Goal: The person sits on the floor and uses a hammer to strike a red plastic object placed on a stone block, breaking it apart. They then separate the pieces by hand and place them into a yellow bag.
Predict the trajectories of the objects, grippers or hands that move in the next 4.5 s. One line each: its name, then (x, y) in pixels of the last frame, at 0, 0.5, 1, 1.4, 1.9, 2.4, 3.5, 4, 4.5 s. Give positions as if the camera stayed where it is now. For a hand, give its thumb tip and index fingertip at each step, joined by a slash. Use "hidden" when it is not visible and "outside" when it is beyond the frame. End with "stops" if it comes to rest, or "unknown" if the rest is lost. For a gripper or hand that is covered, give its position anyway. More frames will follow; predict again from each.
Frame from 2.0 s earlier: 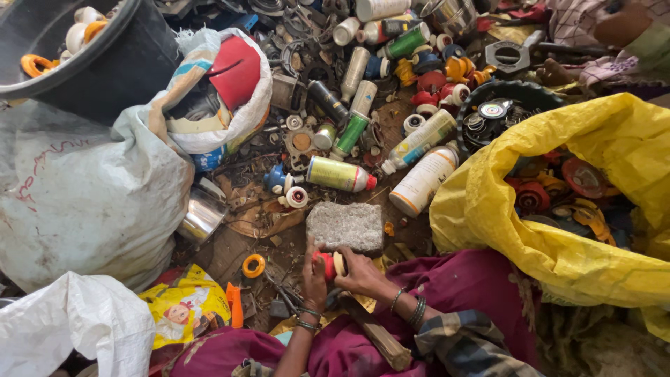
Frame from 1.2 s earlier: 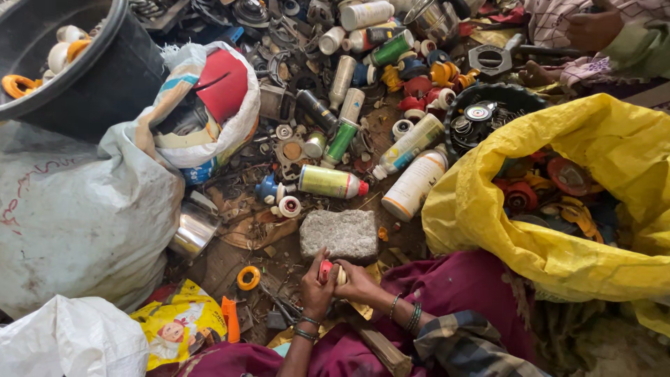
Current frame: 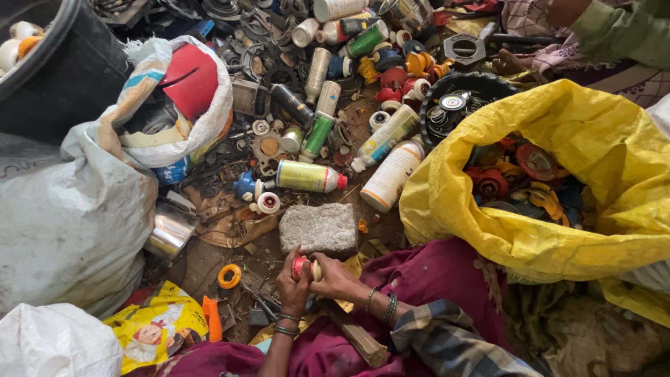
red and cream plastic part: (306, 269) (309, 261) (309, 260) (289, 253) (288, 247) (306, 251) (334, 250) (339, 239) (314, 230)
left hand: (309, 262)/(299, 247) (301, 252)/(301, 239) (303, 248)/(303, 240) (264, 249)/(273, 237) (266, 247)/(270, 231) (308, 249)/(295, 237) (334, 261)/(328, 252) (329, 260)/(334, 253) (315, 250)/(319, 247)
right hand: (307, 284)/(311, 259) (311, 278)/(314, 250) (311, 278)/(318, 245) (316, 269)/(317, 241) (327, 255)/(328, 241) (348, 237)/(333, 249) (340, 255)/(339, 249) (335, 250)/(343, 234) (328, 242)/(329, 231)

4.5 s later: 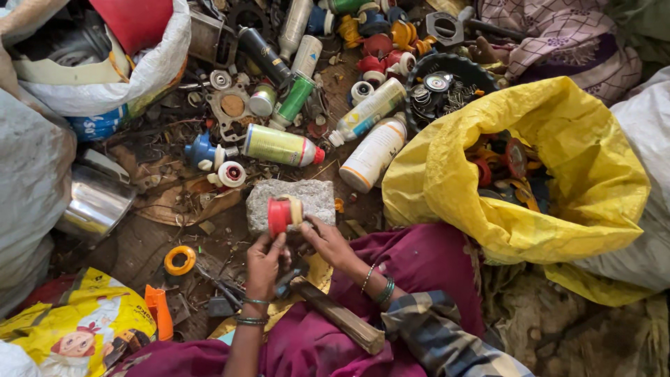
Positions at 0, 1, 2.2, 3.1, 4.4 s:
wooden-handled hammer: (330, 309) (330, 309) (327, 310) (340, 294) (347, 244)
left hand: (282, 237)/(286, 234) (280, 231)/(263, 222) (288, 218)/(271, 207) (281, 221)/(275, 214) (291, 226)/(283, 224)
right hand: (301, 230)/(299, 216) (303, 274)/(302, 257) (302, 296)/(307, 306) (323, 292)/(316, 281) (348, 244)/(353, 223)

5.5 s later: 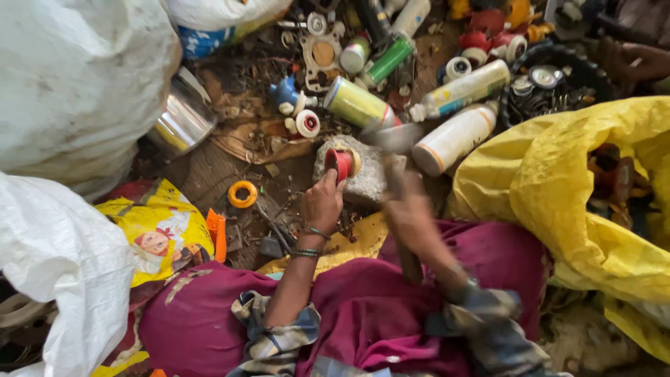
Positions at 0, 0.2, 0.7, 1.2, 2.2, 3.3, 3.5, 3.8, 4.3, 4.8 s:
red and cream plastic part: (342, 162) (346, 167) (347, 166) (345, 162) (343, 166) (332, 161) (336, 164) (347, 177) (334, 153) (334, 160)
wooden-handled hammer: (399, 194) (410, 201) (417, 188) (460, 187) (495, 183) (404, 199) (407, 201) (407, 201) (398, 197) (420, 211)
left hand: (346, 183)/(337, 179) (349, 184)/(340, 179) (346, 184)/(338, 180) (345, 177)/(336, 174) (344, 182)/(335, 178) (338, 178)/(328, 174) (337, 173)/(328, 170) (327, 160)/(335, 160) (350, 183)/(336, 151) (346, 179)/(325, 156)
right hand: (387, 197)/(394, 186) (399, 190)/(400, 179) (401, 197)/(400, 194) (442, 197)/(447, 177) (444, 204)/(448, 186) (393, 196)/(394, 194) (397, 196)/(398, 196) (398, 193)/(401, 194) (383, 203)/(401, 180) (559, 107)/(615, 74)

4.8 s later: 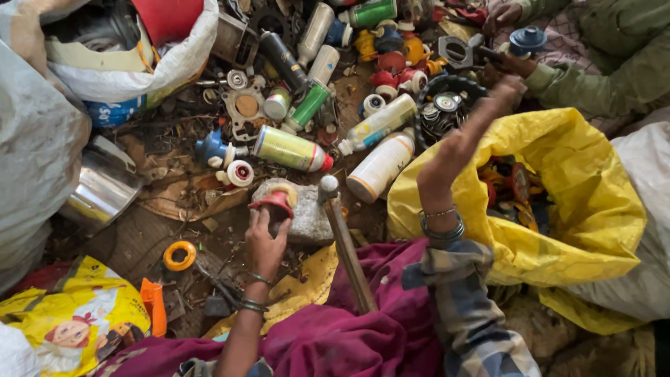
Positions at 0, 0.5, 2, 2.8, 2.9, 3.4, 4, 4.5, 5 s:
red and cream plastic part: (274, 202) (273, 200) (287, 207) stops
left hand: (290, 219)/(265, 200) (289, 212)/(263, 203) (322, 199)/(322, 159) (346, 109)/(403, 100) (348, 108)/(403, 99) (329, 211)/(322, 169) (270, 219)/(249, 192) (277, 229)/(249, 198) (275, 234)/(248, 199)
right hand: (453, 131)/(490, 97) (449, 61)/(474, 32) (407, 201)/(404, 165) (423, 183)/(410, 143) (416, 185)/(406, 144) (387, 183)/(398, 155) (334, 221)/(350, 194) (332, 256)/(363, 222) (328, 254)/(355, 214)

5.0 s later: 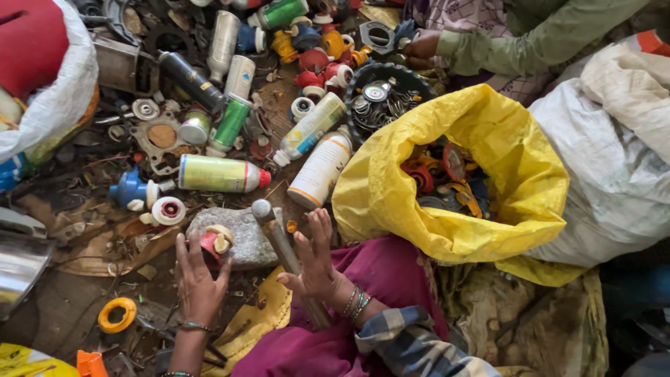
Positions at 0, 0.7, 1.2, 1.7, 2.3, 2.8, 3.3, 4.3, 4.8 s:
red and cream plastic part: (215, 243) (215, 243) (211, 241) (206, 255) (181, 281) (183, 282) (179, 284) (189, 275) (181, 276)
wooden-handled hammer: (285, 254) (285, 254) (285, 254) (279, 272) (276, 264) (275, 270) (276, 272) (215, 328) (255, 304)
left hand: (230, 261)/(191, 232) (230, 263)/(194, 231) (231, 261)/(195, 233) (230, 261)/(200, 234) (238, 254)/(200, 234) (231, 261)/(218, 255) (228, 258)/(207, 238) (229, 258)/(223, 250) (231, 255)/(221, 257)
right hand: (280, 276)/(299, 230) (269, 265)/(279, 221) (269, 251)/(270, 221) (271, 247)/(273, 221) (286, 235)/(288, 228) (292, 260)/(297, 250) (294, 261)/(298, 255) (266, 278)/(270, 262) (314, 274)/(308, 254)

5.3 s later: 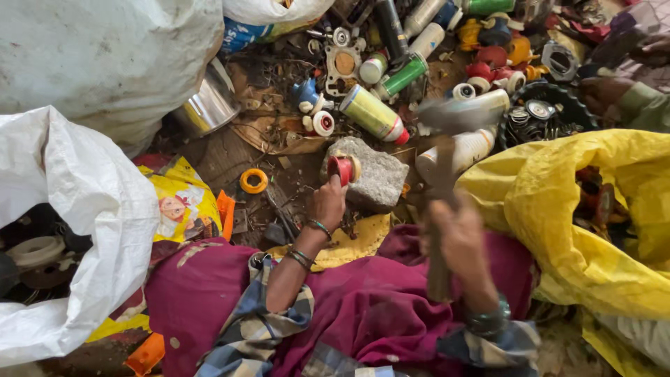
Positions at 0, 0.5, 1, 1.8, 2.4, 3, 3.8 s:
red and cream plastic part: (343, 170) (345, 171) (345, 168) (341, 165) (336, 167) (359, 163) (347, 165)
wooden-handled hammer: (442, 188) (408, 201) (452, 174) (414, 184) (407, 210) stops
left hand: (347, 184)/(338, 184) (349, 186)/(342, 183) (350, 186)/(341, 186) (346, 185)/(339, 184) (330, 161)/(328, 162) (353, 182)/(360, 170) (347, 179)/(340, 179)
right hand: (438, 204)/(434, 202) (399, 198)/(398, 196) (432, 207)/(420, 205) (399, 200)/(398, 200) (401, 214)/(402, 217) (398, 213)/(400, 214) (394, 218)/(396, 213)

